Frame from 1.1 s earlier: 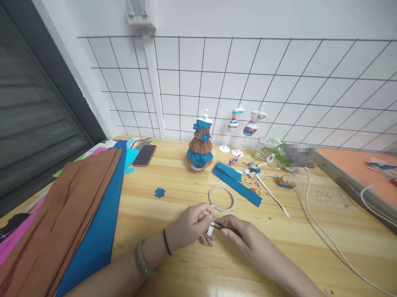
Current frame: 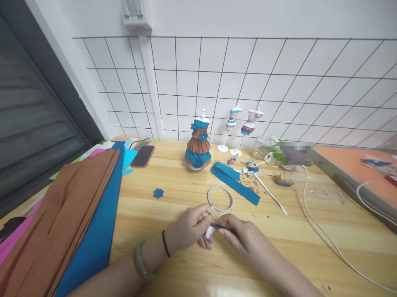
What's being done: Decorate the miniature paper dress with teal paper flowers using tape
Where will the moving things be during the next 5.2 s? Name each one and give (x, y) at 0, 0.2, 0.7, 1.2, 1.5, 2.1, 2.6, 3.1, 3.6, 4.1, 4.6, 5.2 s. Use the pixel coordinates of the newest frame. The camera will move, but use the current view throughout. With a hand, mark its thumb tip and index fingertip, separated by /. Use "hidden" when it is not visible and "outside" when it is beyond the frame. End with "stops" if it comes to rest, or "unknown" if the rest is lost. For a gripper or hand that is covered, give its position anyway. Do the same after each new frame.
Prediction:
thread snips with yellow handles: (225, 229) (224, 228) (226, 213) (219, 240) (217, 246) stops
small piece of white tape: hidden hidden (208, 207) (193, 182) (200, 187) (220, 220) (220, 222) (220, 225) (219, 226) (218, 222) stops
left hand: (215, 216)/(213, 222) (214, 216)/(212, 222) (205, 207)/(209, 212) (192, 192)/(195, 183) (196, 194)/(201, 188) (211, 212)/(220, 223) (215, 218)/(221, 225) (219, 223)/(217, 226) (217, 225)/(216, 233) (216, 221)/(216, 229) (218, 221)/(219, 228) (219, 222)/(221, 229)
right hand: (222, 230)/(216, 229) (221, 230)/(218, 228) (228, 215)/(224, 216) (220, 240)/(219, 241) (220, 232)/(220, 239) (224, 227)/(220, 217) (227, 226)/(223, 227) (225, 229)/(222, 231) (222, 230)/(220, 230) (222, 230)/(220, 231) (226, 225)/(222, 228) (226, 226)/(221, 227)

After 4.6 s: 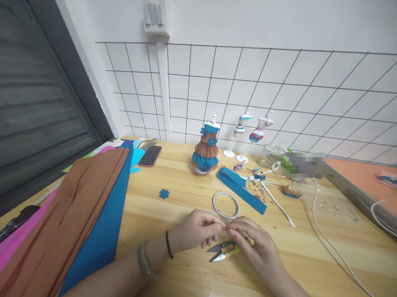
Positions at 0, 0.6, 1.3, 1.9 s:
small piece of white tape: (226, 228) (226, 228) (225, 221) (224, 218)
left hand: (225, 226)/(225, 234) (225, 227)/(226, 235) (223, 228)/(227, 222) (223, 226)/(227, 221)
right hand: (232, 232)/(228, 234) (232, 232)/(227, 233) (236, 231)/(224, 223) (230, 234)/(232, 241)

